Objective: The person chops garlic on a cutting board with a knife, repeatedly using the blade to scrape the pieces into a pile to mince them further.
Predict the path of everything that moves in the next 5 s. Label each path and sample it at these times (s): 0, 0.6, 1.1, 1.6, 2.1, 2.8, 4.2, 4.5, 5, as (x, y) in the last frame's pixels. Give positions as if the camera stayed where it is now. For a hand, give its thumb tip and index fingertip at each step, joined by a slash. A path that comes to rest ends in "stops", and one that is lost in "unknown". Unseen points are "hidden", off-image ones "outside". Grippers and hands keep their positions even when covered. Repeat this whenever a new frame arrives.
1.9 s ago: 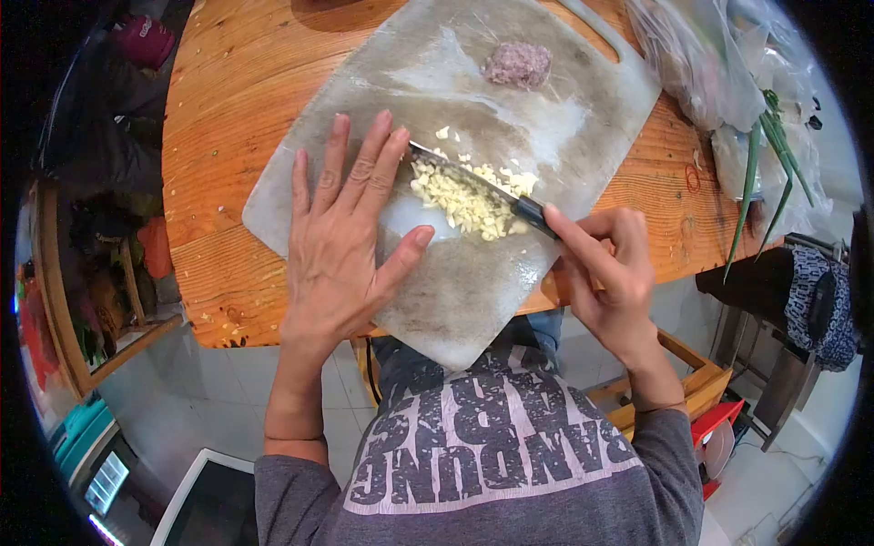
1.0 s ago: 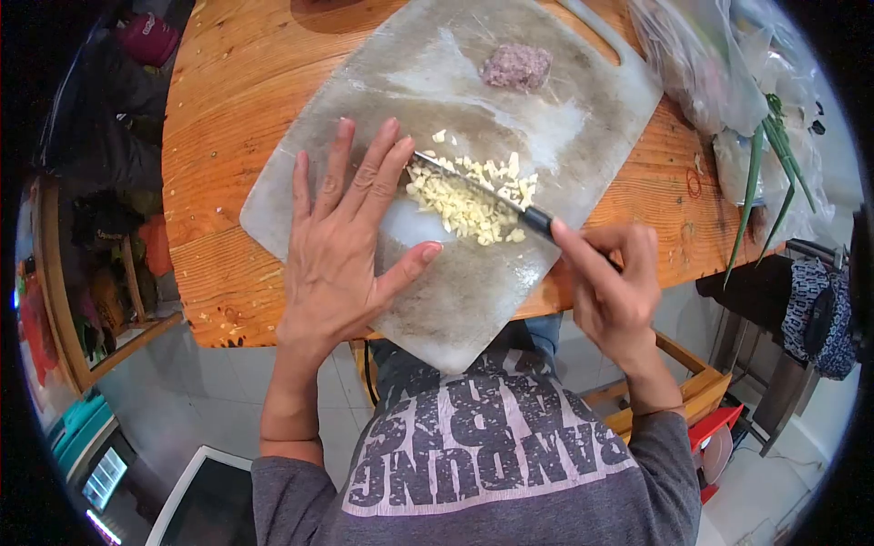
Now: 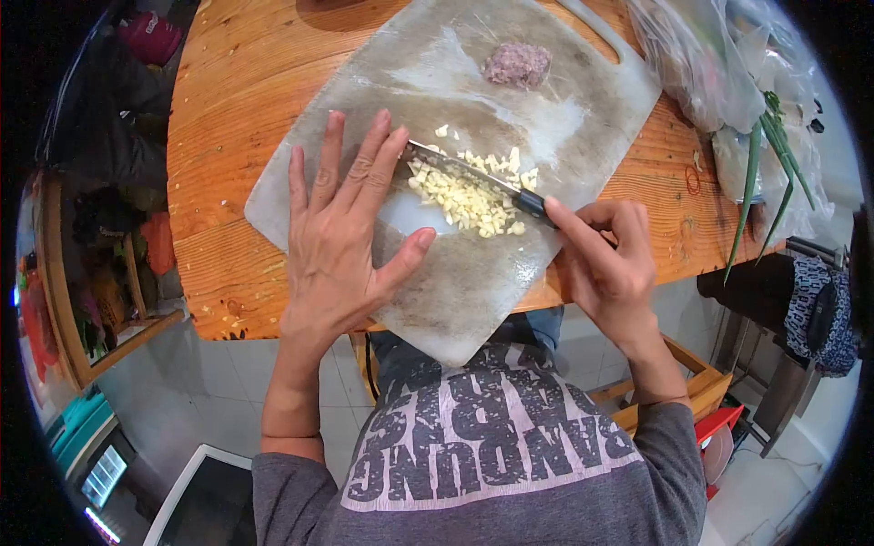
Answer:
black-handled kitchen knife: (505, 190) (508, 195) (510, 192) (502, 199) (525, 196) (523, 172) (535, 177) (530, 175) (527, 192)
right hand: (569, 255)/(549, 211) (573, 247)/(557, 201) (574, 259)/(557, 208) (558, 257)/(544, 216) (586, 238)/(573, 198) (589, 207)/(568, 169) (604, 215)/(583, 173) (594, 205)/(573, 160) (596, 243)/(571, 197)

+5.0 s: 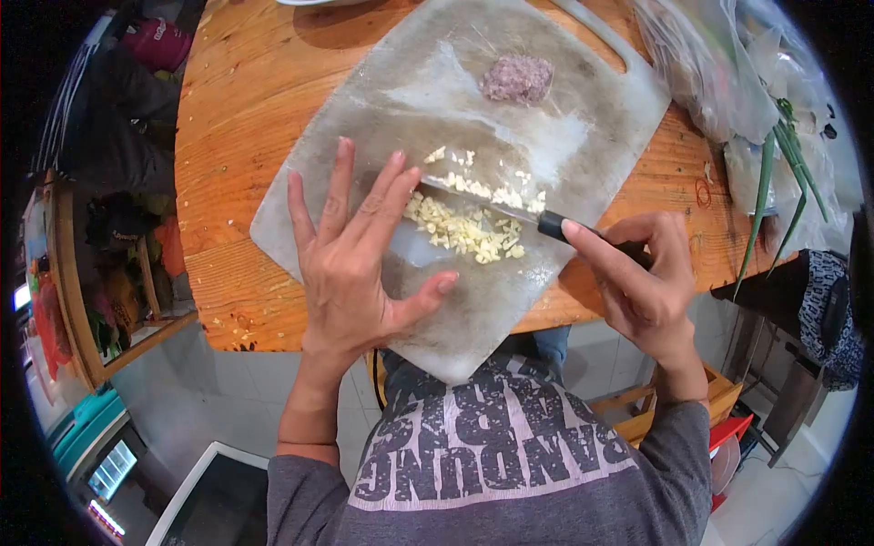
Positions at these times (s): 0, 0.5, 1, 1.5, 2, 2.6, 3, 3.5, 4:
black-handled kitchen knife: (526, 216) (549, 227) (528, 194) (543, 196) (525, 153) (550, 178) (515, 193) (499, 239) (513, 245)
pile of chopped garlic: (471, 221) (471, 221) (471, 221) (471, 221) (471, 221) (469, 218) (463, 221) (460, 212) (463, 203)
left hand: (459, 271)/(408, 168) (468, 283)/(434, 190) (448, 256)/(407, 165) (452, 279)/(423, 182) unknown
right hand: (598, 266)/(569, 223) (607, 266)/(598, 228) (599, 226)/(576, 189) (602, 227)/(588, 191) (601, 193)/(580, 156) (609, 236)/(609, 203) (581, 247)/(575, 210) (571, 271)/(552, 236) (592, 262)/(571, 235)

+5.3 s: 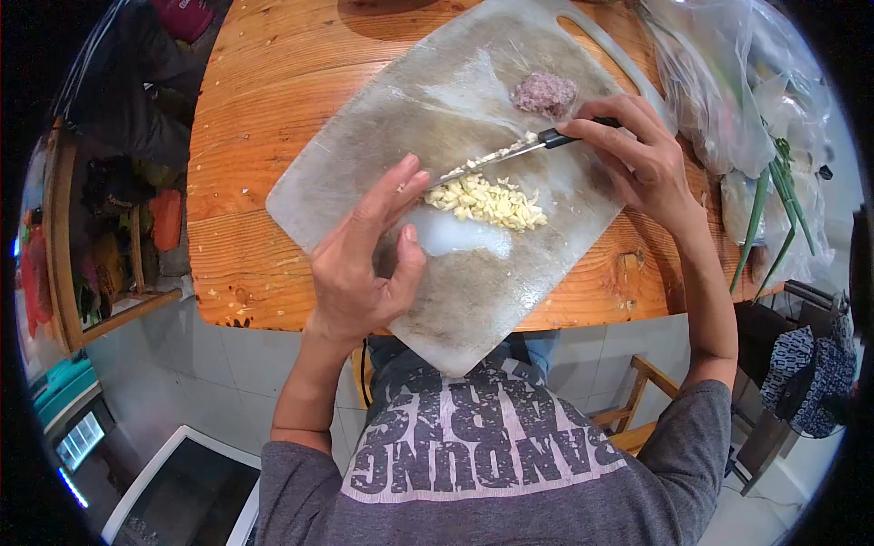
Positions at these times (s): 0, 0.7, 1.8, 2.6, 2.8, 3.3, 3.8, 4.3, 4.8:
black-handled kitchen knife: (519, 149) (495, 240) (550, 284) (526, 216) (529, 214) (521, 212) (520, 208) (520, 211) (522, 189)
left hand: (401, 230)/(404, 162) (363, 225)/(379, 173) (363, 220)/(378, 167) (402, 224)/(427, 172) (402, 223)/(428, 164) (398, 229)/(429, 163) (398, 222)/(436, 146) (400, 228)/(424, 149) (400, 222)/(417, 141)
right hand: (596, 153)/(567, 124) (559, 288)/(549, 252) (613, 299)/(604, 273) (578, 256)/(567, 217) (578, 268)/(571, 212) (572, 262)/(556, 212) (567, 256)/(550, 213) (577, 260)/(557, 215) (581, 228)/(563, 185)

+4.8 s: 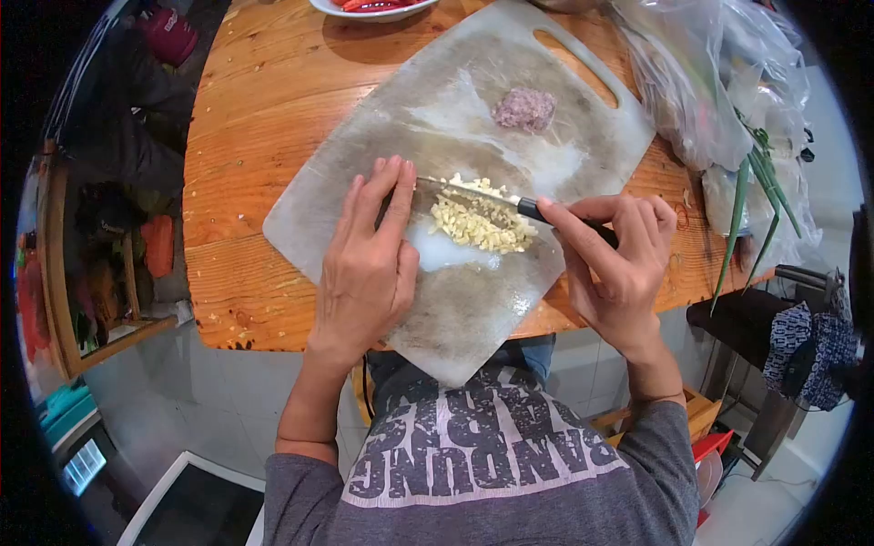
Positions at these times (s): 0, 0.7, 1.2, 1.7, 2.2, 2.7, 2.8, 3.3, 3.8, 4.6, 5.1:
black-handled kitchen knife: (507, 202) (510, 203) (499, 210) (501, 219) (505, 219) (518, 190) (517, 174) (522, 228) (515, 219) (523, 232) (553, 191)
left hand: (393, 241)/(405, 163) (405, 241)/(406, 162) (412, 243)/(406, 161) (414, 249)/(409, 166) (411, 253)/(416, 168) (418, 233)/(417, 149) (415, 222)/(421, 139) (406, 260)/(428, 172) (421, 259)/(425, 174) (427, 256)/(431, 171) (455, 221)/(471, 147)
right hand: (565, 235)/(545, 196) (571, 243)/(549, 204) (555, 255)/(527, 213) (557, 262)/(536, 219) (554, 274)/(536, 228) (573, 227)/(553, 188) (572, 204)/(552, 171) (571, 273)/(554, 231) (561, 259)/(545, 220) (566, 273)/(552, 233) (601, 228)/(587, 192)

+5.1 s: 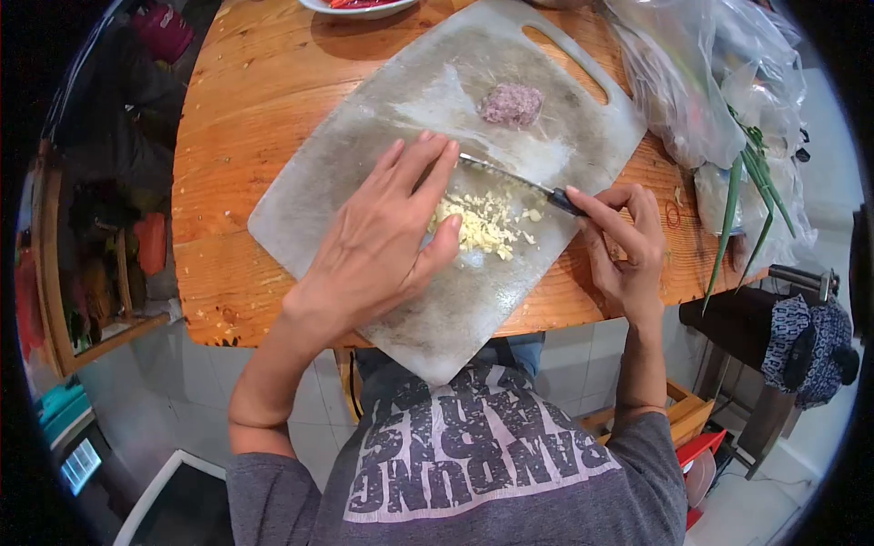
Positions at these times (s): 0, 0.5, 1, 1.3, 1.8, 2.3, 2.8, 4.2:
black-handled kitchen knife: (538, 188) (544, 213) (506, 227) (483, 263) (512, 279) (508, 287) (498, 195) (478, 262)
pile of chopped garlic: (481, 222) (487, 228) (462, 228) (460, 226) (467, 223) (466, 223) (464, 221) (480, 216)
left hand: (437, 218)/(453, 144) (444, 223)/(470, 153) (384, 224)/(422, 154) (356, 286)/(382, 222) (387, 305)/(415, 239) (372, 297)/(376, 235) (363, 274)/(368, 210) (343, 242)/(356, 170)
right hand: (589, 226)/(573, 189) (584, 259)/(576, 223) (542, 272)/(538, 235) (528, 299)/(514, 268) (567, 300)/(549, 271) (566, 296)/(547, 272) (570, 211)/(540, 180) (526, 309)/(523, 273)

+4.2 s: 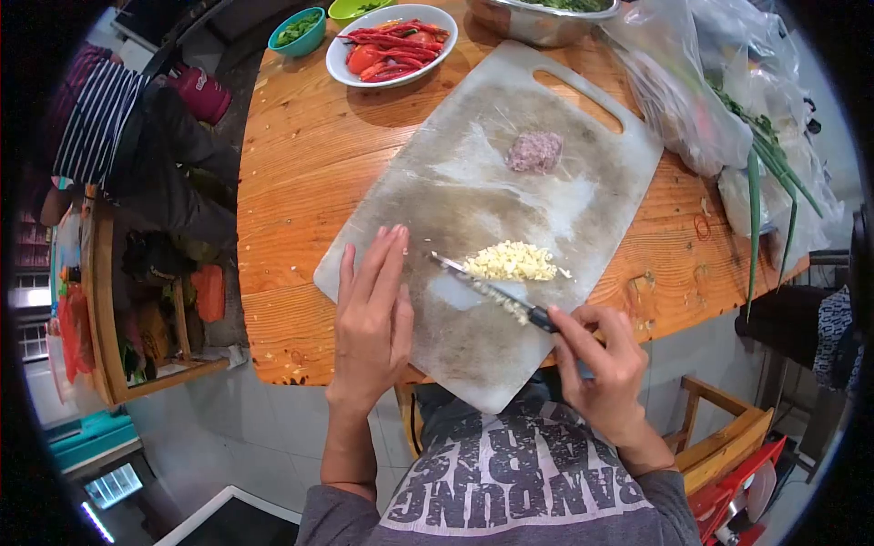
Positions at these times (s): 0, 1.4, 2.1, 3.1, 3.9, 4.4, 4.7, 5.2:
black-handled kitchen knife: (515, 302) (571, 233) (539, 219) (557, 255) (540, 242) (528, 251) stops
left hand: (395, 291)/(401, 230) (421, 298)/(415, 231) (398, 293)/(376, 230) (431, 299)/(400, 240) (418, 301)/(391, 241) (559, 339)/(533, 263) (562, 350)/(547, 271) (559, 351)/(530, 266)
right hand: (563, 341)/(555, 307) (627, 264)/(612, 231) (603, 204)/(570, 188) (624, 239)/(588, 220) (604, 232)/(580, 211) (588, 273)/(578, 240) (580, 273)/(577, 238) (574, 272)/(571, 236)

